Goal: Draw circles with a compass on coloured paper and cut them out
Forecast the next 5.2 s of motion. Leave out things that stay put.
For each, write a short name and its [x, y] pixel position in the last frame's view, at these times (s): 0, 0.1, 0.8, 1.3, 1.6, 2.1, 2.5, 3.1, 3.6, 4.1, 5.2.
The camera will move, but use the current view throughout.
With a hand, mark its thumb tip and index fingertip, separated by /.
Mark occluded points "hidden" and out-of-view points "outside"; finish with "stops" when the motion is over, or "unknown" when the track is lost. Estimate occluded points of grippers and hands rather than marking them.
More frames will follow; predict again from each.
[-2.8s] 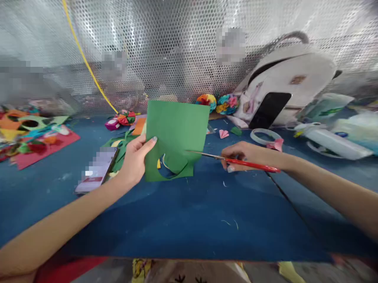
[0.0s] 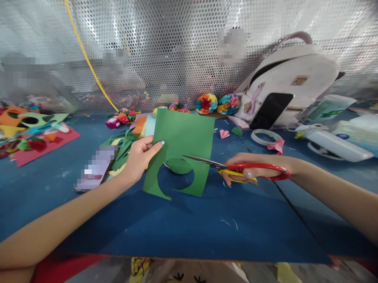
green paper sheet: [182, 140] [183, 140] [185, 142] [185, 140] [183, 138] [181, 139] [184, 138] [191, 142] [192, 142] [191, 145] [193, 142]
red and yellow scissors: hidden [227, 168] [223, 169] [222, 171] [222, 168] [221, 166] [225, 166] [225, 169] [222, 172] hidden [214, 173]
left hand: [165, 143]/[162, 148] [166, 144]/[162, 149] [166, 143]/[163, 150] [165, 143]/[162, 150] [166, 142]/[164, 147] [166, 142]/[164, 147] [165, 143]/[157, 154] [168, 146]/[159, 158] [169, 146]/[156, 162] [170, 149]/[162, 162] [171, 149]/[169, 158]

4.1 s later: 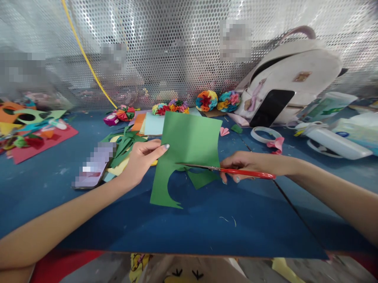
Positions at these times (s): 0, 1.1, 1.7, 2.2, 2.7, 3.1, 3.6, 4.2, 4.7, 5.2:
green paper sheet: [190, 142] [192, 139] [189, 141] [191, 142] [200, 142] [194, 141] [168, 107] [171, 87] [206, 123] [206, 123]
red and yellow scissors: hidden [214, 171] [212, 174] [210, 174] [207, 174] [207, 177] [204, 181] [201, 184] [201, 184] [213, 165]
left hand: [170, 146]/[161, 160] [170, 146]/[168, 155] [173, 147]/[169, 157] [174, 148]/[169, 160] [174, 150]/[169, 164] [172, 149]/[166, 165] [149, 121]/[146, 129] [152, 103]/[150, 79] [182, 127]/[191, 120] [194, 197]/[203, 174]

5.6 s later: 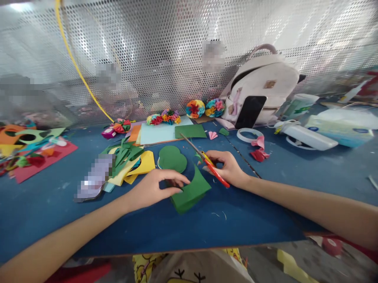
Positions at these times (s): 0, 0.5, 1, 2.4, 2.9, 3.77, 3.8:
red and yellow scissors: [204, 157] [209, 143] [206, 161] [204, 162] [207, 158] stops
green paper offcut: [190, 192] [197, 154] [198, 164] [188, 166] [195, 166] [192, 165] [192, 165]
left hand: [181, 189]/[189, 185] [143, 147]/[148, 137] [197, 170]/[198, 172] [177, 158]/[177, 166] [184, 171]/[187, 178] [201, 178]/[188, 161] [199, 175]/[187, 161]
right hand: [199, 168]/[208, 168] [203, 151]/[207, 155] [200, 171]/[210, 169] [202, 179]/[200, 163] [212, 174]/[205, 168] [212, 171]/[195, 169] [212, 172]/[194, 170]

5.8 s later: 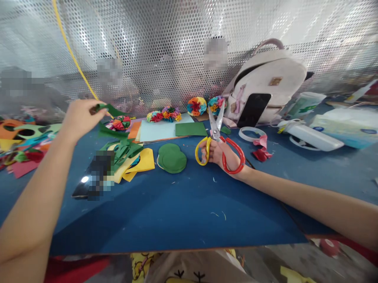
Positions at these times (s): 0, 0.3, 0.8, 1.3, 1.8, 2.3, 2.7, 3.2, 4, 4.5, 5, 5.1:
red and yellow scissors: [216, 139] [215, 139] [216, 139] [215, 139] [208, 143] [209, 146] [213, 143] stops
green paper offcut: hidden [113, 136] [113, 150] [121, 156] [118, 152] stops
right hand: [217, 137]/[205, 149] [216, 137]/[205, 149] [216, 137]/[205, 149] [214, 140]/[204, 152] [205, 149]/[210, 146] [211, 148]/[214, 143] [170, 145]/[167, 136] [168, 144]/[165, 142] [172, 151]/[172, 153] [173, 149]/[165, 143] [173, 149]/[164, 145] [173, 149]/[164, 146]

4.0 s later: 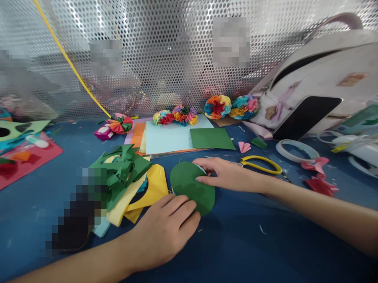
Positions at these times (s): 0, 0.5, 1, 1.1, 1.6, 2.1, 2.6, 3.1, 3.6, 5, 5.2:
light blue paper sheet: [170, 138] [170, 138] [170, 138] [170, 138] [170, 138] [168, 132] [169, 129] [168, 130] [167, 129] [162, 132] [162, 132]
orange paper sheet: [138, 134] [138, 134] [138, 134] [138, 134] [138, 134] [138, 133] [141, 122] [143, 123] [139, 123] [138, 131] [139, 130]
left hand: [193, 223]/[198, 215] [199, 235]/[207, 230] [196, 227]/[204, 210] [195, 226]/[204, 213] [140, 128]/[146, 122] [142, 152]/[134, 156] [138, 138]/[142, 129] [145, 140]/[150, 128] [142, 137]/[147, 131] [145, 154]/[146, 152] [145, 154]/[146, 152]
right hand: [195, 179]/[194, 178] [196, 175]/[183, 162] [196, 175]/[181, 167] [196, 175]/[182, 167] [165, 161]/[161, 146] [167, 148]/[160, 144] [168, 136]/[164, 136] [165, 141]/[162, 138] [165, 142]/[164, 140] [166, 155]/[164, 144] [166, 155]/[164, 144]

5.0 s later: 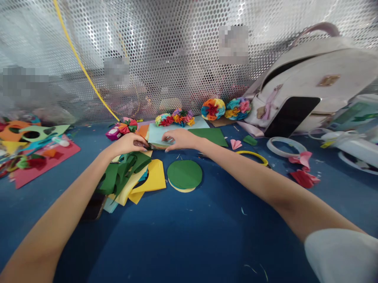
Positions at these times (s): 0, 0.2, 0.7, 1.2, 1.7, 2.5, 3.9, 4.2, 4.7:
light blue paper sheet: [162, 132] [162, 133] [162, 133] [162, 133] [161, 133] [161, 132] [179, 134] [179, 132] [176, 132]
orange paper sheet: [142, 131] [143, 131] [143, 131] [143, 131] [143, 130] [143, 130] [155, 123] [156, 125] [150, 127]
left hand: [147, 150]/[148, 148] [147, 150]/[149, 149] [146, 146]/[148, 148] [145, 149]/[147, 148] [146, 146]/[147, 148] [147, 144]/[147, 147] [160, 144]/[159, 132] [159, 138]/[157, 136] [162, 145]/[156, 141]
right hand: [165, 151]/[163, 142] [165, 151]/[163, 142] [166, 151]/[163, 143] [166, 151]/[163, 143] [166, 151]/[163, 143] [165, 149]/[163, 143] [156, 130]/[158, 135] [156, 137]/[156, 139] [154, 136]/[157, 141]

